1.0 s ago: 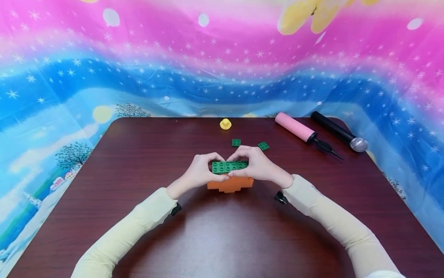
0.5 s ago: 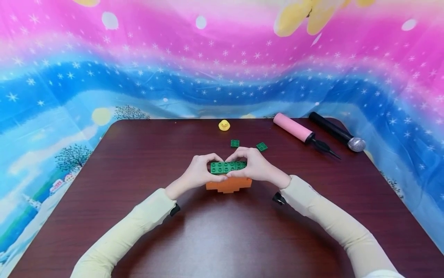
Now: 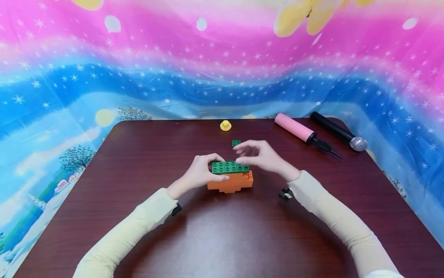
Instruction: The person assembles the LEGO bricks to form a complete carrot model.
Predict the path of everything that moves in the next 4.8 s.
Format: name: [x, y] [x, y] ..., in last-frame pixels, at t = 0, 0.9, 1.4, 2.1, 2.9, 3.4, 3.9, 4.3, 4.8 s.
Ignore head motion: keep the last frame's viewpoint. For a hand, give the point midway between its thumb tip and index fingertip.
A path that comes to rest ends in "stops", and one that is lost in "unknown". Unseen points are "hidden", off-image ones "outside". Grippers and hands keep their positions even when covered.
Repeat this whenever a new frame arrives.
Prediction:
small square green LEGO plate: [262, 147] [262, 147] [256, 139] [236, 160] stops
right hand: [233, 155] [259, 148] [252, 141] [232, 162] [231, 166] [230, 164] [235, 137] [232, 142] [233, 144]

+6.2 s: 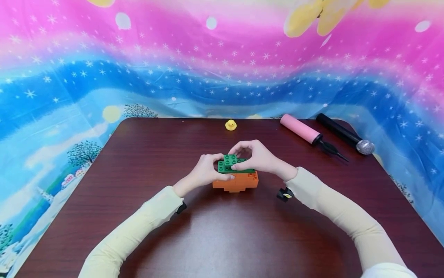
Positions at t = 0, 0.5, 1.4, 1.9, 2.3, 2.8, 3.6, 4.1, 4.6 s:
orange LEGO carrot model with green top: [236, 179] [236, 180] [236, 181] [237, 181] [238, 179] [236, 178] [236, 178] [241, 155] [242, 148]
small square green LEGO plate: [241, 161] [242, 162] [243, 162] [244, 162] [244, 162] [243, 163] [243, 162] [246, 134] [248, 129]
small square green LEGO plate: [230, 160] [231, 162] [231, 163] [234, 163] [233, 162] [232, 163] [233, 162] [237, 134] [240, 128]
left hand: [228, 171] [229, 170] [229, 170] [229, 170] [230, 171] [222, 173] [216, 177] [220, 154] [223, 145]
right hand: [228, 161] [228, 164] [226, 165] [226, 166] [236, 161] [250, 175] [251, 177] [255, 155] [255, 147]

